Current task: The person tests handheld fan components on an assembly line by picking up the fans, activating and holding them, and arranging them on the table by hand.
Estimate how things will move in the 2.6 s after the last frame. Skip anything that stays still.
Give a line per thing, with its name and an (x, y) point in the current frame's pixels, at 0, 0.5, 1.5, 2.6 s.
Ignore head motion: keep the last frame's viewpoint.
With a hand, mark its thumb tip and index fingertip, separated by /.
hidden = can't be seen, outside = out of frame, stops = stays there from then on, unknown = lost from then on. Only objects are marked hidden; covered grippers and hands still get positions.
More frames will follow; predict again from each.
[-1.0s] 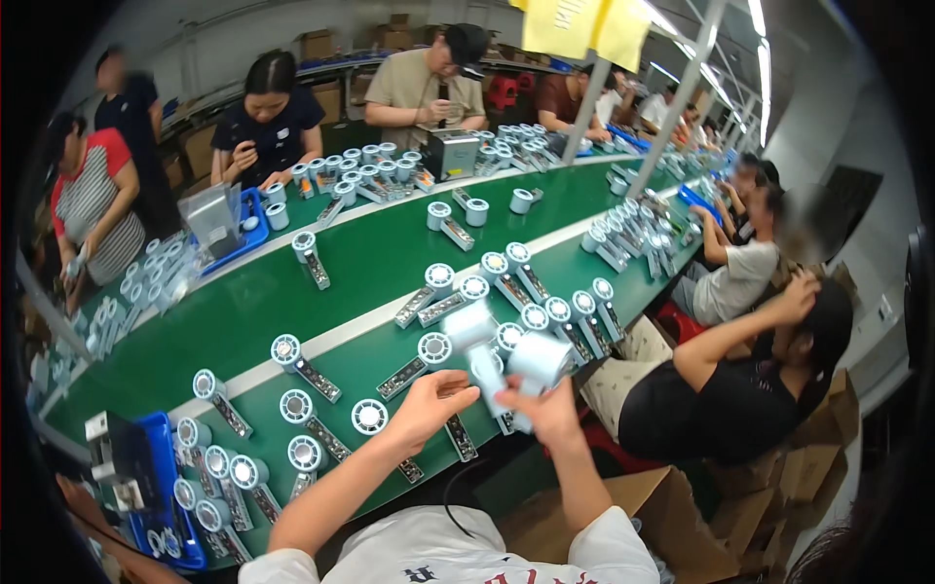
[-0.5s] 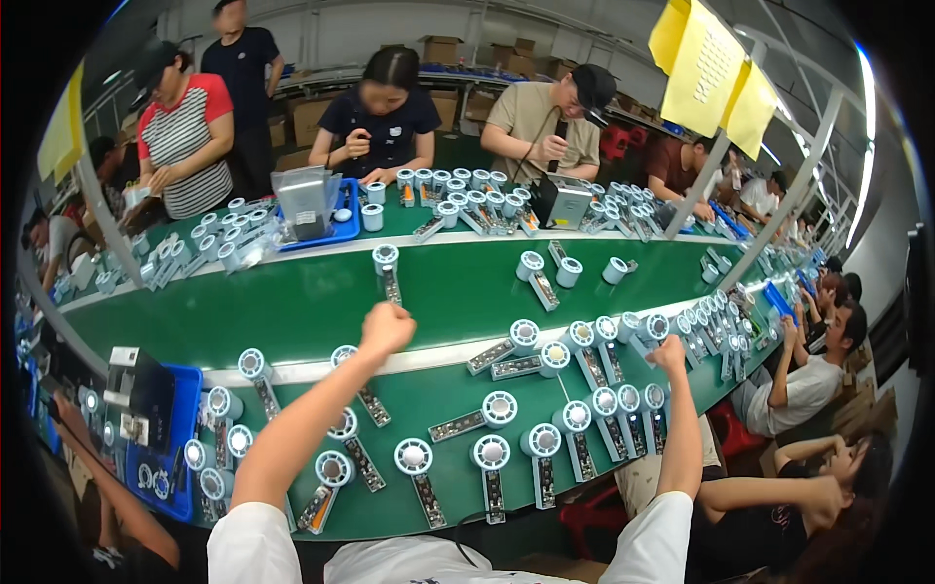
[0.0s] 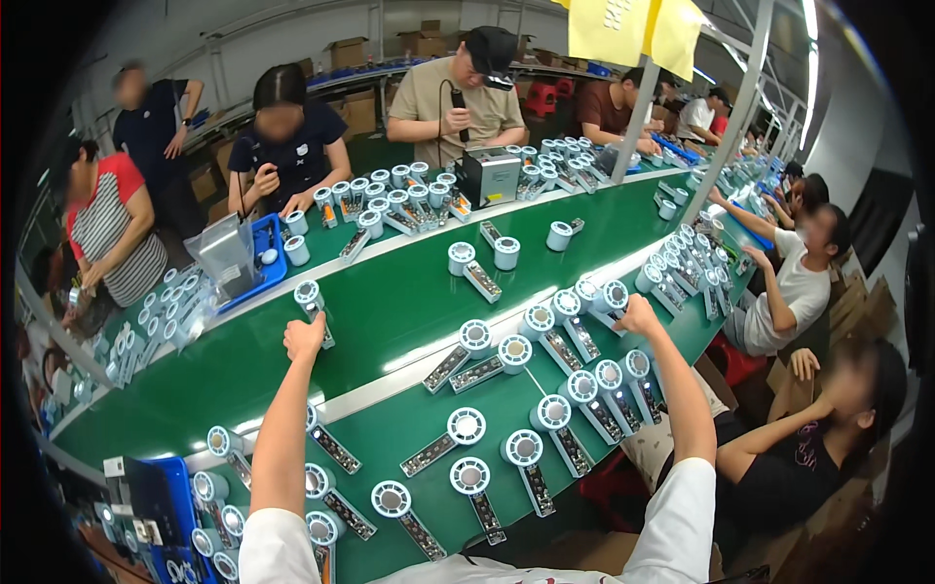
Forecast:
light blue handheld fan: (311, 307) (301, 310) (224, 487) (283, 502)
light blue handheld fan: (470, 269) (470, 269) (439, 278) (339, 497)
left hand: (317, 320)/(304, 331) (307, 321)/(313, 321) (259, 499)/(256, 483) (333, 519)/(323, 477)
right hand: (619, 330)/(623, 317) (618, 315)/(619, 300) (429, 284)/(442, 275) (392, 497)/(376, 466)

